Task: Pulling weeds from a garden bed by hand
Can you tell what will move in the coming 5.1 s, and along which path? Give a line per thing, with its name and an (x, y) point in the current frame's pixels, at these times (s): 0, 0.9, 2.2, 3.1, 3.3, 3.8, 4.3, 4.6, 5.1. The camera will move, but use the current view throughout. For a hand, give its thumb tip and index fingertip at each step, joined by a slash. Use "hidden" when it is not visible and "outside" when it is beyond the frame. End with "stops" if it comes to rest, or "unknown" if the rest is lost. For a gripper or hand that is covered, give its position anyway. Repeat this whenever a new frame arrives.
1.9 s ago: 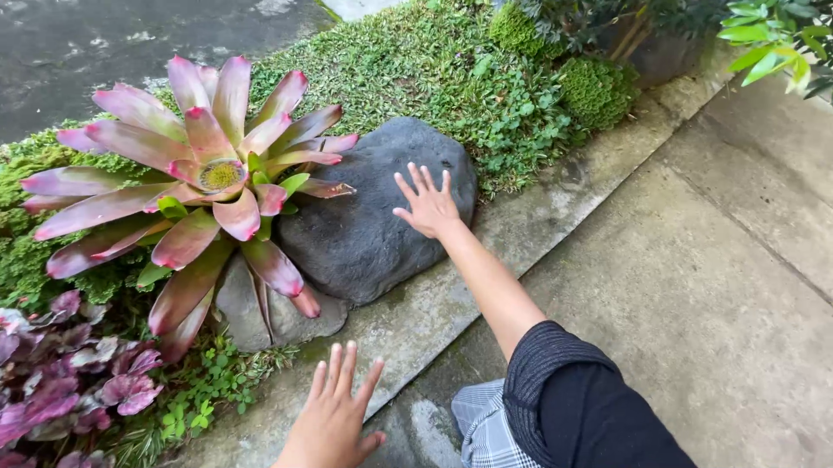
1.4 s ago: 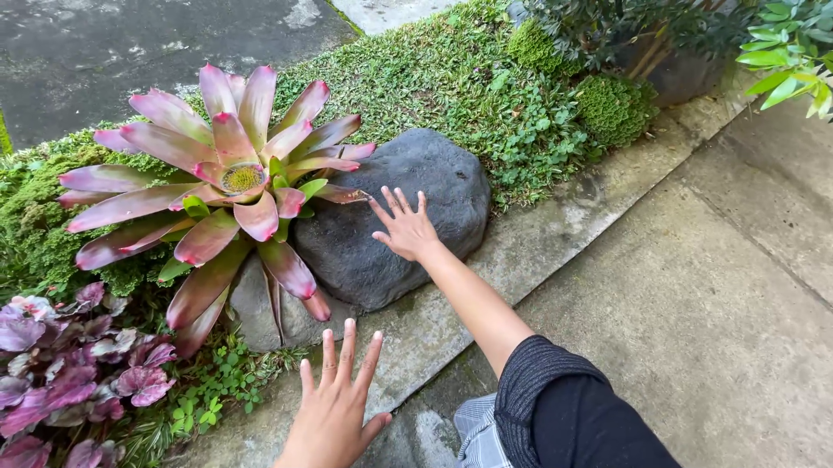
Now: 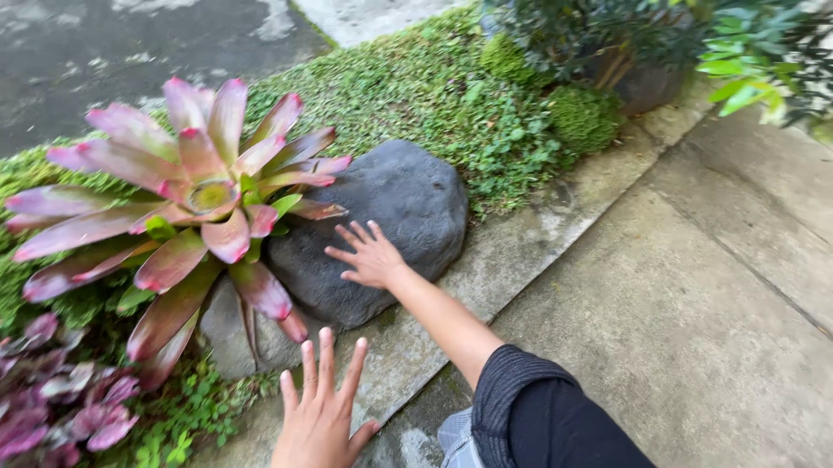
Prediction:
left hand: (379, 426)/(360, 343) (384, 428)/(369, 342) (392, 428)/(377, 341) (385, 393)/(374, 321) (362, 346)/(382, 294) (385, 318)/(368, 254) (382, 306)/(371, 257) stops
right hand: (341, 277)/(325, 249) (343, 273)/(327, 240) (348, 266)/(329, 233) (551, 164)/(627, 145) (548, 174)/(614, 153) (518, 231)/(517, 228) (488, 192)/(487, 175) (481, 192)/(481, 177) (540, 182)/(540, 181)

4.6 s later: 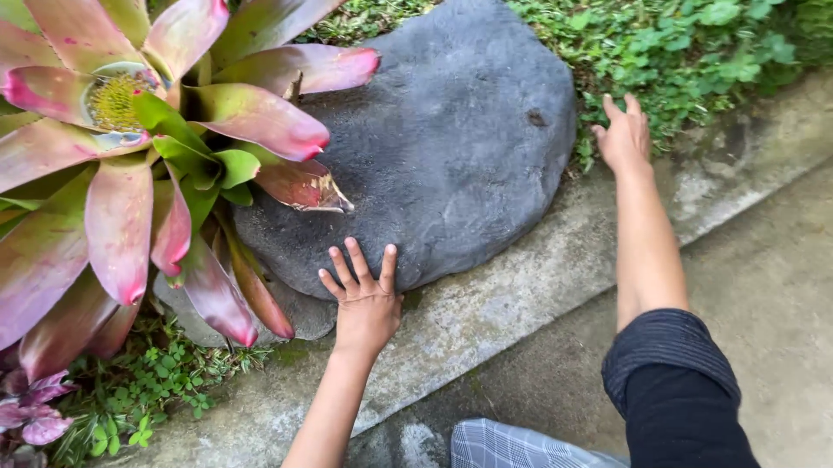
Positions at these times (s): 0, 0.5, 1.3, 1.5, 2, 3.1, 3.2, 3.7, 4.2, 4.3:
bunch of green weeds: hidden hidden hidden hidden (662, 68) hidden hidden (642, 132) (606, 232) (612, 264)
left hand: (400, 300)/(391, 245) (401, 294)/(391, 245) (404, 295)/(396, 252) (403, 294)/(396, 251) (403, 293)/(397, 253) (400, 291)/(398, 251) (401, 291)/(398, 252) (394, 294)/(394, 249) (89, 456)/outside outside
right hand: (595, 127)/(606, 97) (707, 125)/(711, 123) (615, 125)/(611, 103) (600, 107)/(593, 93) (668, 74)/(663, 68) (634, 92)/(635, 89) (598, 124)/(610, 102) (644, 151)/(628, 123) (580, 217)/(570, 201) (565, 233)/(551, 214)

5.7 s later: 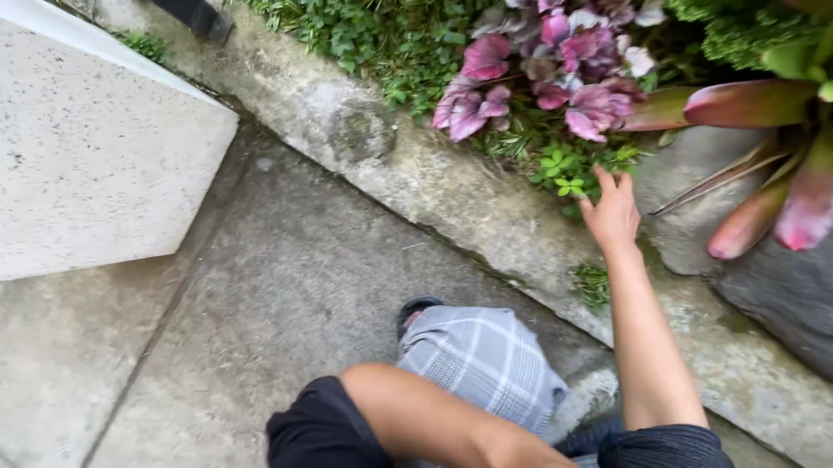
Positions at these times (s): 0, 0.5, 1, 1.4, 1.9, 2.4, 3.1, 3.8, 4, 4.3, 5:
right hand: (581, 200)/(594, 171) (596, 190)/(608, 183) (624, 193)/(628, 189) (593, 193)/(589, 188) (567, 201)/(581, 207) (589, 203)/(605, 193) (560, 197)/(577, 201) (576, 183)/(574, 173) (589, 211)/(584, 209) (585, 191)/(592, 188) (545, 190)/(568, 164)

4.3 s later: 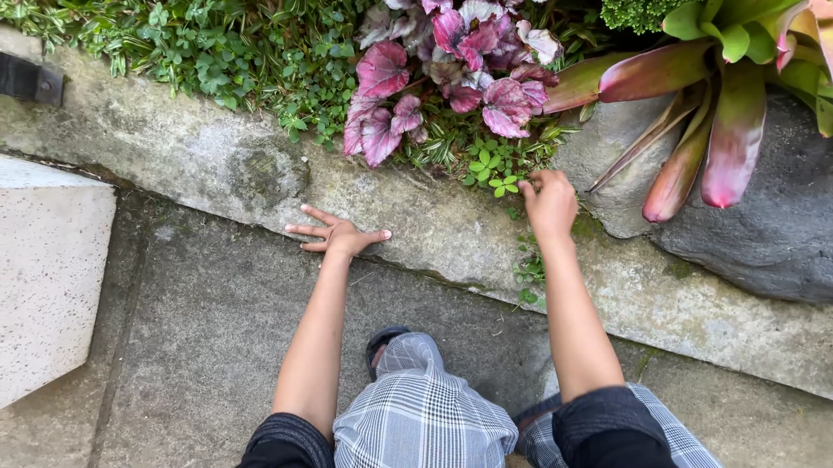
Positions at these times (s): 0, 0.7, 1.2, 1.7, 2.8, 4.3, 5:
bright green clover sprig: (493, 173) (490, 175) (508, 256) (486, 260) stops
right hand: (525, 187)/(530, 182) (485, 197)/(502, 165) (512, 272)/(518, 255) (482, 175)/(480, 177) (502, 163)/(503, 154) (494, 153)/(497, 152) (486, 155)/(488, 149)

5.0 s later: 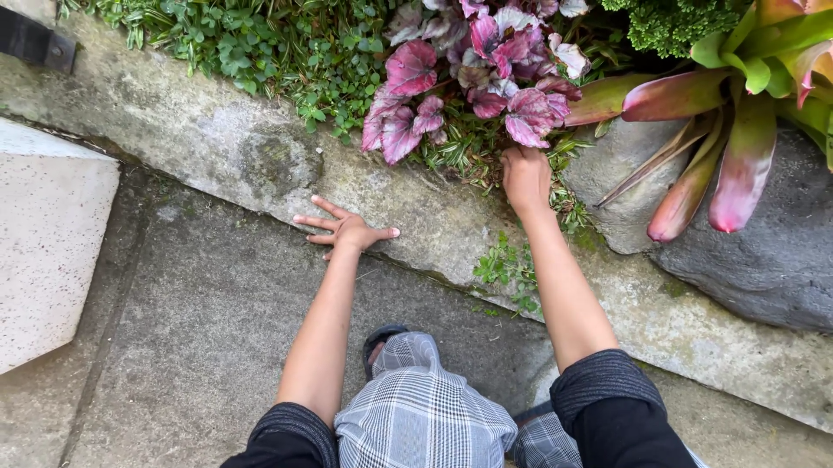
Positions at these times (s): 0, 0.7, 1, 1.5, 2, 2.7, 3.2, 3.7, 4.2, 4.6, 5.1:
right hand: (502, 162)/(505, 155) (501, 203)/(496, 198) (501, 207)/(516, 207) (568, 228)/(580, 228) (576, 150)/(580, 127) (576, 91)/(573, 97) (595, 37)/(600, 39) (575, 71)/(576, 64) (562, 260)/(567, 259) (532, 109)/(550, 91) (459, 130)/(462, 111)

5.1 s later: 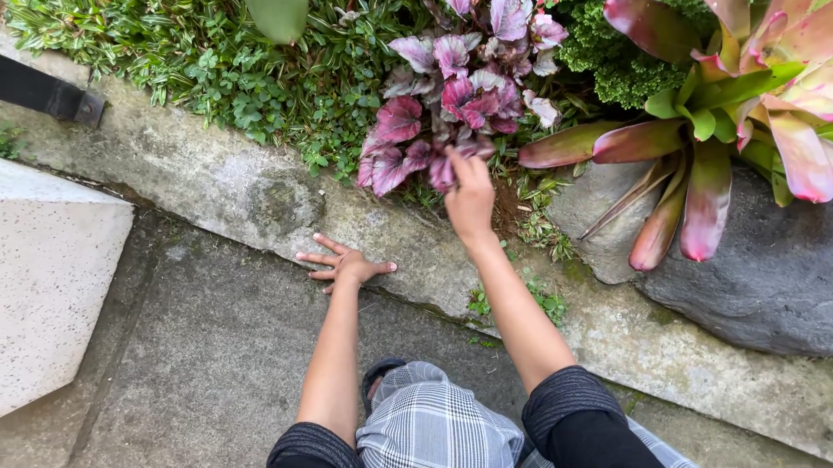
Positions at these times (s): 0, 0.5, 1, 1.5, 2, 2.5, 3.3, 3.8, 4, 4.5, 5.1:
pale-leaved weed with roots: hidden hidden hidden hidden hidden hidden (378, 145) (312, 273) stops
small green weed sprig: hidden hidden hidden hidden hidden hidden hidden hidden (361, 146) (338, 228) (338, 228)
leafy weed clump with soil: hidden hidden hidden hidden hidden (345, 151) (345, 151) (345, 151) (345, 151) (345, 151) (338, 173)
left hand: (397, 269)/(317, 240) (394, 269)/(316, 242) (396, 270)/(316, 240) (396, 269)/(320, 240) (383, 285)/(342, 263) outside (295, 413)/(247, 390) (284, 405)/(260, 376) (298, 394)/(253, 374) (265, 373)/(235, 367) (284, 371)/(238, 367)
right hand: (451, 171)/(453, 154) (508, 149)/(517, 149) (509, 194)/(509, 200) (572, 281)/(569, 274) (466, 214)/(471, 200) (383, 167)/(383, 166) (369, 143)/(357, 141) (358, 166)/(338, 131) (368, 147)/(365, 151) (348, 167)/(337, 168) (354, 186)/(352, 190)

